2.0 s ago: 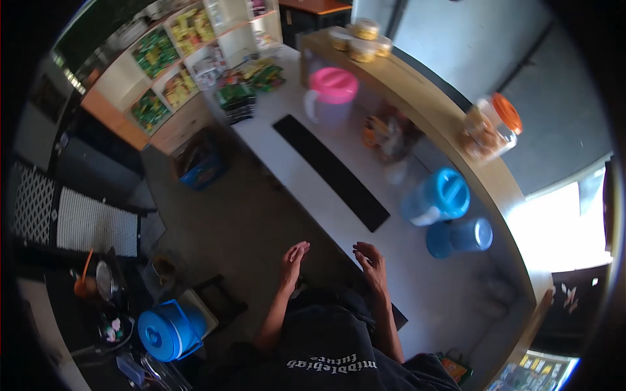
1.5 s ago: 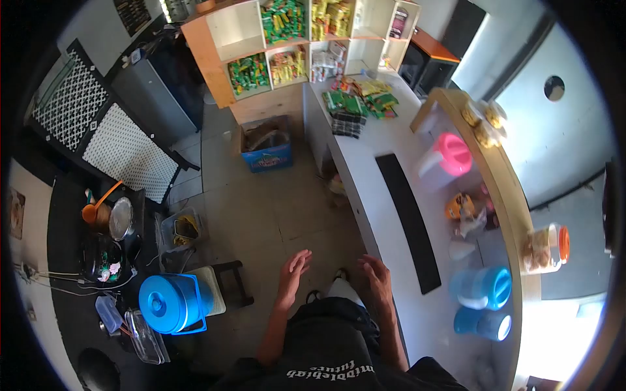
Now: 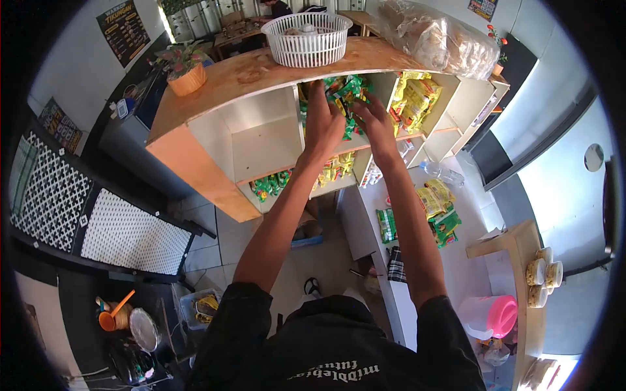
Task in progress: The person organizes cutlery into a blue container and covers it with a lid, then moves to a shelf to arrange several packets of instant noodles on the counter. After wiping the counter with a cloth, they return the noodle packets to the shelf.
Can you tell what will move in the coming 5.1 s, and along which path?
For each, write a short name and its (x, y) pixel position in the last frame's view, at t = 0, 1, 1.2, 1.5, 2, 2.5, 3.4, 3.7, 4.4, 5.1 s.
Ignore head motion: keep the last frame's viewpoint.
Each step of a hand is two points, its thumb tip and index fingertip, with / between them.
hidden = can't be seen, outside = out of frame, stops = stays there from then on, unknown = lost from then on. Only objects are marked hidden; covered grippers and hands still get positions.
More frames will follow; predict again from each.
bunch of green noodle packets with red logos: (349, 92) (357, 91) (359, 101) (395, 147) (449, 240) (457, 260) (453, 251) stops
black plaid cloth: (396, 265) (396, 265) (396, 265) (396, 265) (396, 265) (396, 265) (396, 265) (412, 266) (421, 285) (435, 385)
left hand: (332, 101)/(323, 79) (359, 115)/(341, 78) (369, 134)/(352, 94) (400, 181)/(389, 149) (444, 249)/(440, 228) (454, 269)/(463, 255) (449, 258)/(454, 247) (415, 252)/(417, 242) (416, 279)/(414, 274) (435, 376)/(438, 368)
right hand: (356, 105)/(363, 93) (363, 102)/(368, 86) (384, 115)/(376, 101) (412, 174)/(413, 158) (447, 257)/(456, 249) (447, 273)/(452, 268) (441, 268)/(453, 263) (432, 277)/(437, 277) (426, 291)/(422, 295) outside

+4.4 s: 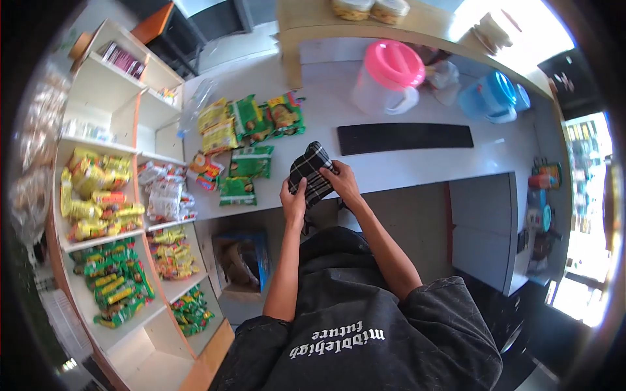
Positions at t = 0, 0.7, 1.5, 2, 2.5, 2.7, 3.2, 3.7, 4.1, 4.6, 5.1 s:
black plaid cloth: (312, 172) (447, 164) stops
bunch of green noodle packets: hidden hidden hidden hidden (121, 316) (121, 316) (115, 311) (118, 309) (129, 307) (132, 304) (150, 265)
left hand: (303, 178)/(297, 175) (440, 160)/(431, 152) (429, 153)/(424, 153) (313, 188)/(313, 183) (173, 306)/(164, 299) (140, 317)/(133, 323) (125, 311)/(128, 320) (133, 308)/(135, 320) (139, 311)/(139, 316) (144, 313)/(143, 318) (173, 272)/(158, 281)
right hand: (321, 169)/(326, 170) (460, 166)/(464, 163) (457, 158)/(464, 155) (362, 157)/(359, 148) (206, 246)/(197, 237) (145, 289)/(133, 278) (117, 299)/(105, 289) (130, 298)/(117, 285) (139, 298)/(123, 289) (144, 295)/(126, 286) (162, 278)/(154, 250)

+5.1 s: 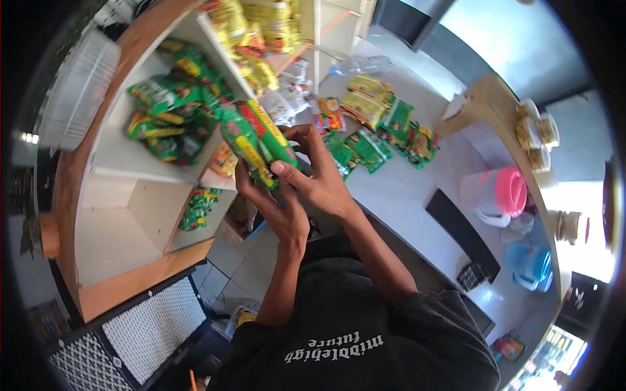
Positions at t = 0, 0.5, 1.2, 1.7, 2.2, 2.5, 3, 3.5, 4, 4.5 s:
bunch of green noodle packets: (256, 140) (448, 163) (444, 165) stops
bunch of green noodle packets: hidden hidden hidden hidden (163, 101) (164, 107) (159, 107) (171, 99) (345, 119) (413, 167)
left hand: (287, 172)/(239, 160) (445, 196)/(453, 162) (440, 187)/(441, 165) (400, 182)/(398, 175) (225, 159)/(209, 147) (184, 135)/(174, 122) (182, 118)/(162, 114) (210, 138)/(165, 124) (327, 159)/(328, 141) (409, 178)/(398, 153)
right hand: (273, 167)/(283, 133) (452, 176)/(456, 170) (447, 178)/(455, 172) (450, 180)/(462, 176) (331, 148)/(328, 127) (194, 128)/(184, 88) (169, 105)/(166, 79) (203, 121)/(197, 85) (346, 150)/(362, 123) (419, 180)/(414, 174)

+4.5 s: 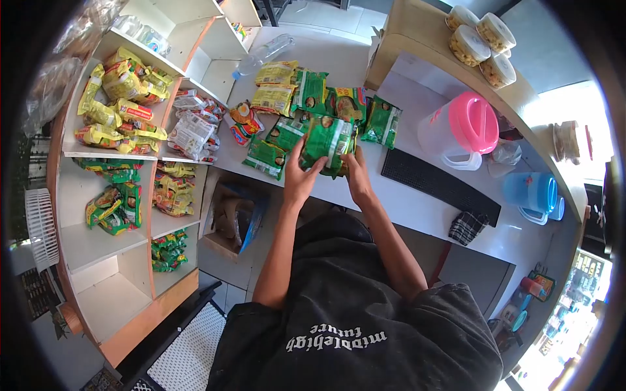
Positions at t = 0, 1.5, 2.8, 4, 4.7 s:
bunch of green noodle packets with red logos: hidden (100, 183) (92, 186) (217, 152) (373, 166)
left hand: (327, 158)/(309, 135) (138, 213)/(133, 204) (101, 187)/(90, 187) (218, 177)/(194, 157) (369, 174)/(364, 152)
right hand: (343, 153)/(342, 147) (200, 185)/(184, 165) (99, 182)/(90, 160) (244, 166)/(244, 138) (376, 184)/(374, 171)

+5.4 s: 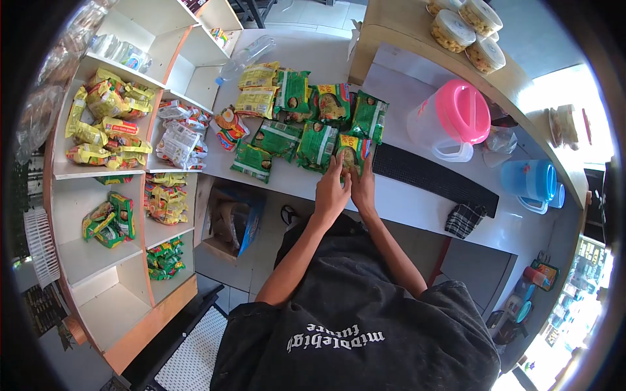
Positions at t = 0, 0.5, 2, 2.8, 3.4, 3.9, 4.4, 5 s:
bunch of green noodle packets: (107, 220) (107, 220) (101, 218) (94, 230) (140, 190) (286, 153) (390, 148) (396, 135)
left hand: (347, 174)/(340, 152) (258, 176)/(259, 167) (110, 228)/(105, 235) (103, 240)/(97, 237) (150, 221)/(135, 210) (287, 189)/(264, 156) (385, 181)/(393, 148) (393, 162)/(400, 138)
right hand: (352, 169)/(369, 152) (345, 163)/(354, 145) (97, 223)/(96, 206) (88, 234)/(79, 217) (140, 195)/(144, 173) (298, 163)/(301, 153) (398, 159)/(394, 155) (407, 142)/(400, 138)

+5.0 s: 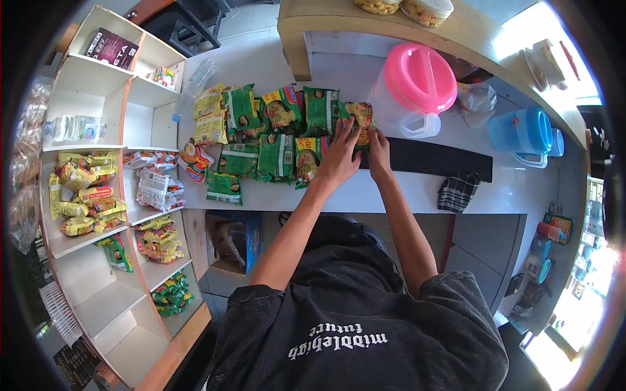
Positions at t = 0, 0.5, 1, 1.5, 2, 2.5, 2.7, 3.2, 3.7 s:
pair of green noodle packets: (114, 252) (114, 252) (114, 252) (114, 252) (114, 252) (114, 252) (108, 250) (100, 249) (100, 244)
left hand: (357, 154)/(359, 127) (349, 140)/(348, 114) (345, 142)/(337, 116) (286, 158)/(278, 144) (144, 260)/(138, 254) (118, 286)/(121, 283) (116, 282)/(118, 275) (102, 276)/(101, 276) (103, 266)/(99, 262)
right hand: (371, 127)/(364, 124) (370, 125)/(376, 125) (364, 120)/(369, 120) (335, 145)/(332, 139) (174, 220)/(168, 213) (112, 266)/(92, 252) (110, 263)/(91, 247) (109, 255)/(92, 240) (109, 252)/(96, 240)

